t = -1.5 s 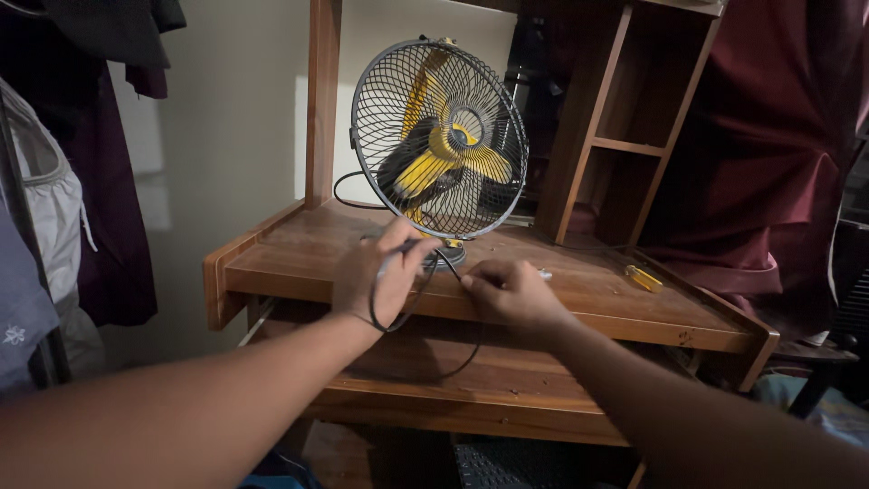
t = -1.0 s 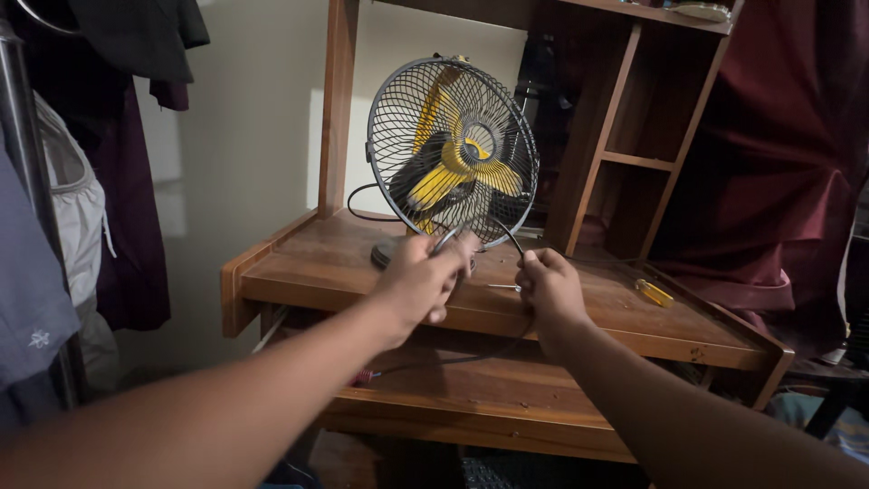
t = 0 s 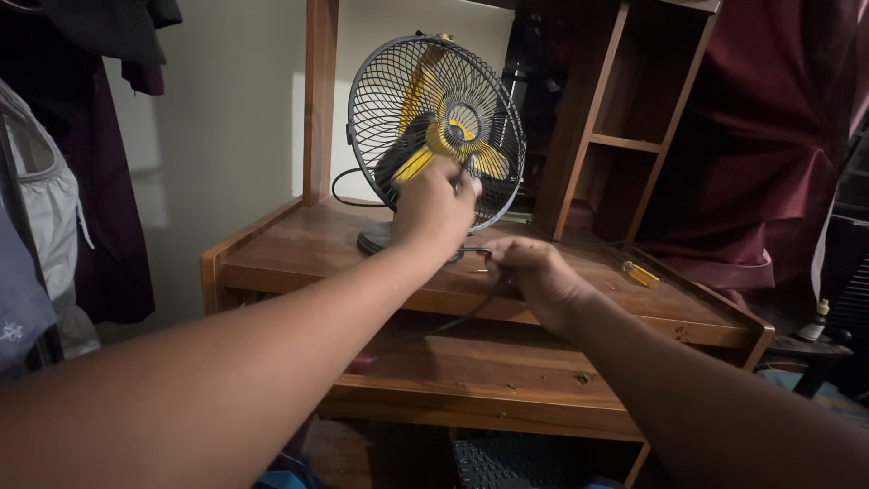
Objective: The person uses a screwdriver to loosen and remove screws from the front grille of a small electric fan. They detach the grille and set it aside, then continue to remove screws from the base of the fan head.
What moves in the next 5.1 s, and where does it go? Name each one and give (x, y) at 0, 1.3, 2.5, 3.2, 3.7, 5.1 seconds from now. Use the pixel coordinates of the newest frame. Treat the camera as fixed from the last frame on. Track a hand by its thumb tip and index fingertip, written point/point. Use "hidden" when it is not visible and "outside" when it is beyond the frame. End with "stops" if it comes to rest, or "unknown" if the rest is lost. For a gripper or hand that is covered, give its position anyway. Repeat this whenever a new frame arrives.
black power cord with red plug: (475, 251) (481, 262) (514, 242) (496, 271) (487, 271) (493, 238)
left hand: (473, 179)/(463, 188) (502, 192)/(476, 197) (511, 259)/(493, 235) (488, 295)/(475, 232) (477, 296)/(477, 225) (410, 261)/(402, 259)
right hand: (500, 255)/(490, 253) (478, 286)/(468, 272) (514, 216)/(489, 232) (488, 288)/(490, 230) (480, 290)/(483, 262) (496, 241)/(513, 240)

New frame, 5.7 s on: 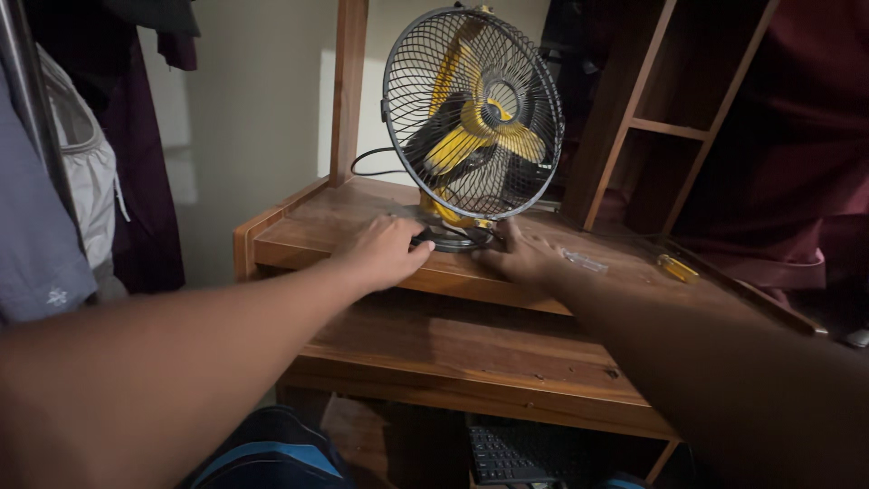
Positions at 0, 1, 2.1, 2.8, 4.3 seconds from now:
left hand: (429, 246)/(418, 238) (511, 240)/(441, 186) (464, 257)/(423, 205) (434, 257)/(422, 216) (467, 254)/(439, 219)
right hand: (475, 251)/(494, 219) (498, 218)/(496, 210) (503, 233)/(506, 236) (482, 244)/(517, 243) (487, 259)/(469, 240)

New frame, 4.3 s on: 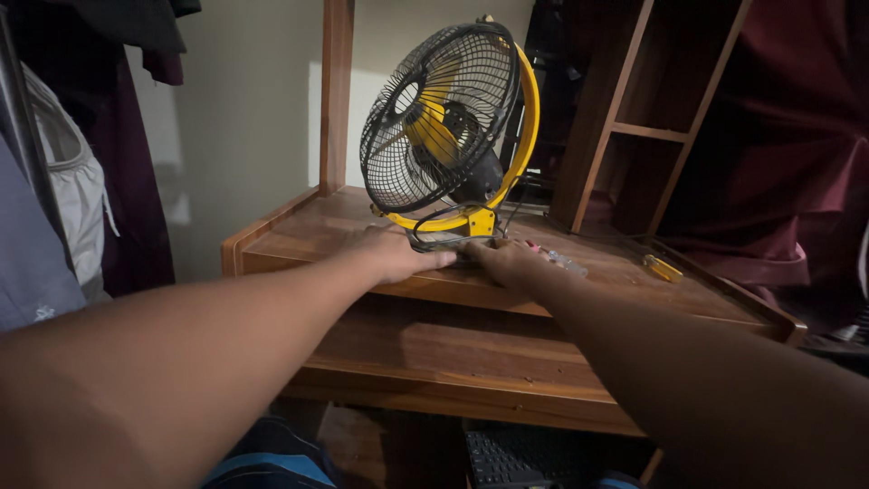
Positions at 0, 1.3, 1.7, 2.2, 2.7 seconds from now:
yellow and black electric fan: (451, 144) (464, 147) (466, 145) (465, 155) (463, 154)
left hand: (456, 260)/(429, 226) (451, 262)/(433, 244) (451, 261)/(441, 242) (440, 264)/(398, 230) (402, 320)/(388, 256)
right hand: (478, 264)/(460, 246) (475, 268)/(471, 243) (481, 270)/(458, 250) (466, 264)/(510, 262) (512, 279)/(530, 251)

